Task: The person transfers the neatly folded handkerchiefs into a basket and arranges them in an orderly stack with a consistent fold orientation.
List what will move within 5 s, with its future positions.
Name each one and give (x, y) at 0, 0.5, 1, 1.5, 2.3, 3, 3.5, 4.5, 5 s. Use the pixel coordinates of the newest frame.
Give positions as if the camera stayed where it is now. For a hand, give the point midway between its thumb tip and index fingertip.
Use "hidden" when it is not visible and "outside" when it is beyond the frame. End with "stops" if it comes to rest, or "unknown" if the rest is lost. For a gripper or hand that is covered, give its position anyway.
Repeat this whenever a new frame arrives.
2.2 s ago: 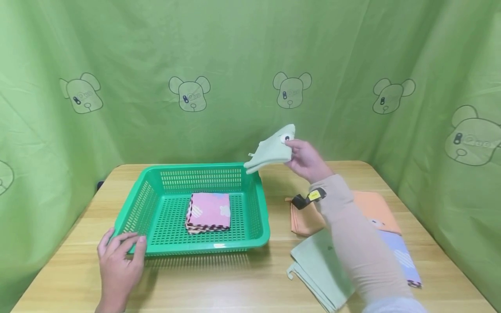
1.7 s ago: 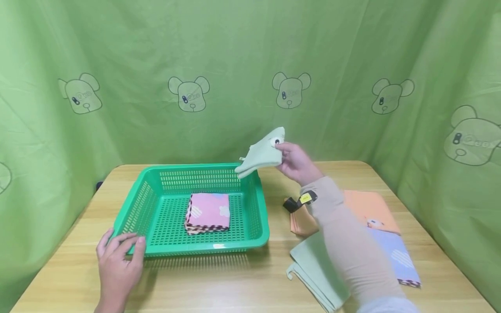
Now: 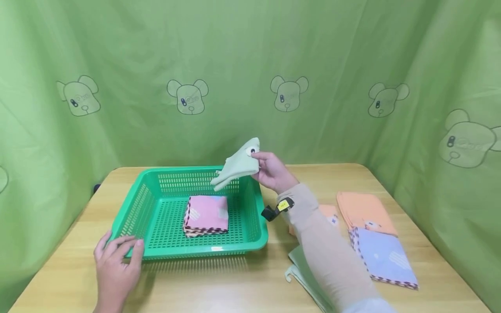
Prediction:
light green folded handkerchief: (239, 164) (230, 166) (224, 168) (219, 166) (208, 176) (209, 179) (209, 184) (199, 200) (205, 207)
right hand: (261, 152) (252, 154) (245, 155) (240, 152) (230, 164) (228, 166) (226, 169) (216, 189) (228, 198)

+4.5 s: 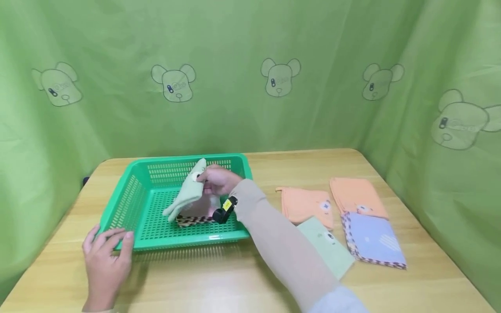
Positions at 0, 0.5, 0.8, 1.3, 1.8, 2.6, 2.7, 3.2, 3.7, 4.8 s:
light green folded handkerchief: (189, 191) (195, 198) (195, 200) (192, 200) (195, 201) stops
right hand: (207, 180) (220, 188) (221, 188) (216, 188) (225, 188) (231, 173) (231, 171) (226, 168) (245, 158) (309, 165)

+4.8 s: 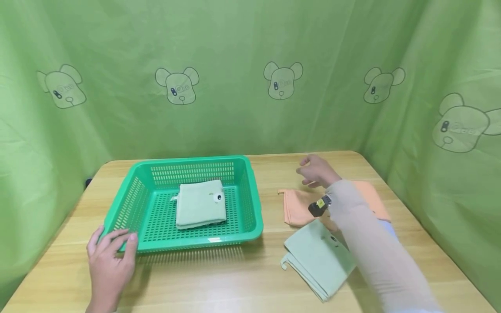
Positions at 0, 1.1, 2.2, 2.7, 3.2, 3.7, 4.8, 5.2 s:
orange folded handkerchief: (303, 207) (303, 207) (303, 199) (300, 198) (304, 189) (305, 188) (306, 177) (304, 173)
right hand: (311, 167) (339, 197) (330, 186) (328, 196) (328, 186) (326, 179) (321, 164) (319, 159)

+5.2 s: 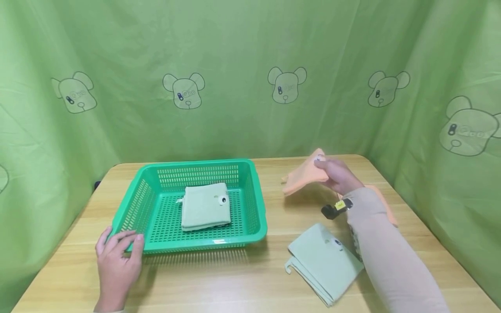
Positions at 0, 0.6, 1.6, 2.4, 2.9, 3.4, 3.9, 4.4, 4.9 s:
orange folded handkerchief: (306, 174) (302, 167) (287, 160) (276, 158) (264, 157) (256, 158) (247, 157) (236, 159) (225, 160)
right hand: (323, 162) (317, 154) (304, 147) (291, 145) (281, 143) (272, 142) (264, 142) (254, 145) (246, 147)

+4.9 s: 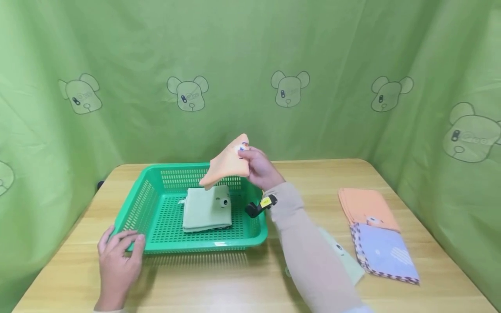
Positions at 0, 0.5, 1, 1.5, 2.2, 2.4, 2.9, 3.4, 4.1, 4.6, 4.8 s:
orange folded handkerchief: (228, 162) (217, 165) (208, 176) (204, 183) (203, 203) stops
right hand: (249, 149) (239, 153) (230, 164) (223, 170) (235, 193) (238, 194) (238, 194) (240, 184) (239, 182) (232, 176) (235, 173)

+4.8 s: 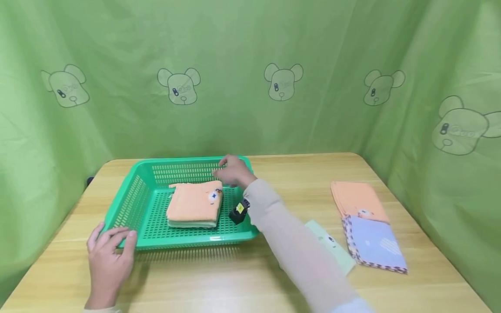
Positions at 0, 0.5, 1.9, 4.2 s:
right hand: (229, 168) (254, 157) (334, 163) unknown

